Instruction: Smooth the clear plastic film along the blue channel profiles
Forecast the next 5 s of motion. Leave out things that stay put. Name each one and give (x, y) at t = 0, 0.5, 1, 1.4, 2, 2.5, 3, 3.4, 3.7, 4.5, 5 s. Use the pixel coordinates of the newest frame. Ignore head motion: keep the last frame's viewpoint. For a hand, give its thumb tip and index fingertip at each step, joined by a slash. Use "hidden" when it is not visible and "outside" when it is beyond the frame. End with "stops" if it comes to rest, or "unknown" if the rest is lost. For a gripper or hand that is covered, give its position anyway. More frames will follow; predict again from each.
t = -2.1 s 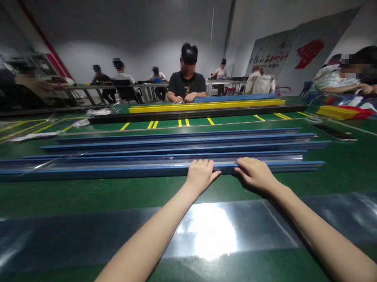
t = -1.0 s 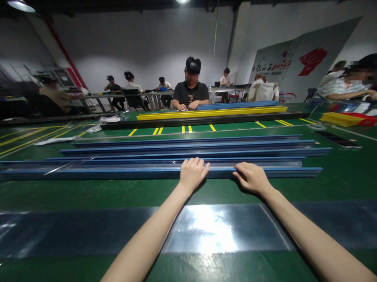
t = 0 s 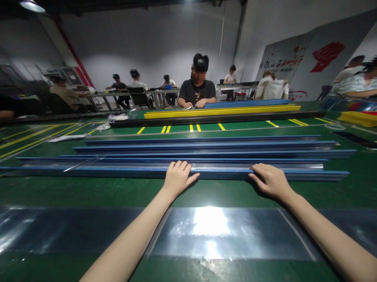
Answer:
right hand: (250, 174)/(252, 175) (247, 173)/(246, 172) (216, 173)/(221, 173) (218, 174)/(219, 171) (218, 175)/(220, 173) (220, 175)/(219, 172) (220, 175)/(216, 170) stops

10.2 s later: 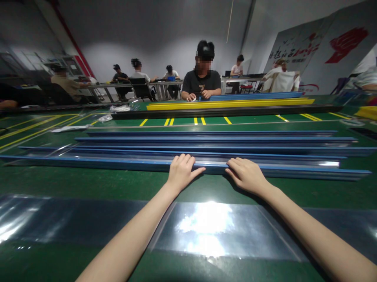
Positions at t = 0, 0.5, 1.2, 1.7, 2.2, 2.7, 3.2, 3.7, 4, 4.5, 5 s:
long blue channel profile with clear film: (186, 164) (186, 164) (196, 164) (206, 164) (206, 164) (206, 164) (209, 165) stops
right hand: (226, 170)/(230, 171) (226, 169)/(230, 171) (231, 168)/(233, 173) (251, 168)/(249, 171) (251, 169)/(256, 170) (235, 170)/(235, 166) (244, 166)/(244, 170) (244, 170)/(248, 169) (240, 170)/(243, 170) stops

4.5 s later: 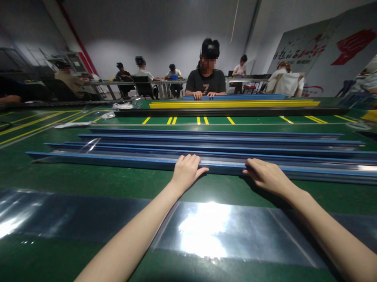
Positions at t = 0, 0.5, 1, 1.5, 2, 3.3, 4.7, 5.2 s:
long blue channel profile with clear film: (213, 164) (213, 165) (213, 165) (213, 165) (213, 165) (215, 164) (225, 165) (227, 165)
right hand: (245, 171)/(249, 173) (245, 171)/(248, 173) (244, 171)/(240, 169) (244, 171)/(240, 169) (243, 171)/(240, 169) (224, 169)/(222, 164) (249, 168)/(255, 170) (234, 170)/(242, 168)

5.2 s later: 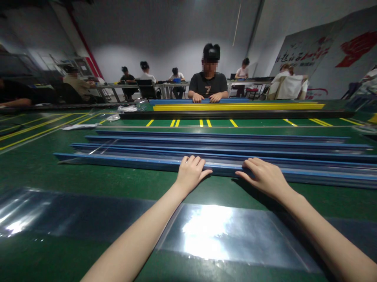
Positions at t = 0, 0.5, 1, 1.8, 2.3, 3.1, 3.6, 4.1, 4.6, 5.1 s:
right hand: (237, 173)/(245, 171) (233, 169)/(241, 171) (246, 170)/(255, 171) (233, 172)/(231, 168) stops

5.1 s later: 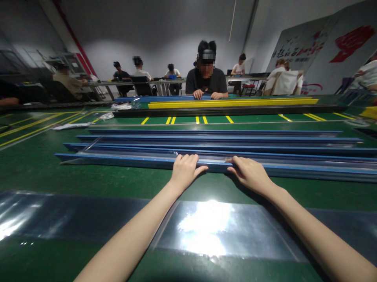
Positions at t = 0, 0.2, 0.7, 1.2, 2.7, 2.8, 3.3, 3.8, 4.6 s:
long blue channel profile with clear film: (231, 164) (231, 164) (231, 163) (231, 164) (232, 163) (232, 163) (238, 164) (252, 165) (253, 165)
right hand: (229, 167)/(228, 163) (229, 167)/(228, 163) (229, 167)/(230, 165) (228, 168)/(232, 169) (228, 169)/(233, 170) (229, 168)/(232, 169) (236, 167)/(240, 170) (256, 169)/(263, 171) (230, 168)/(236, 167)

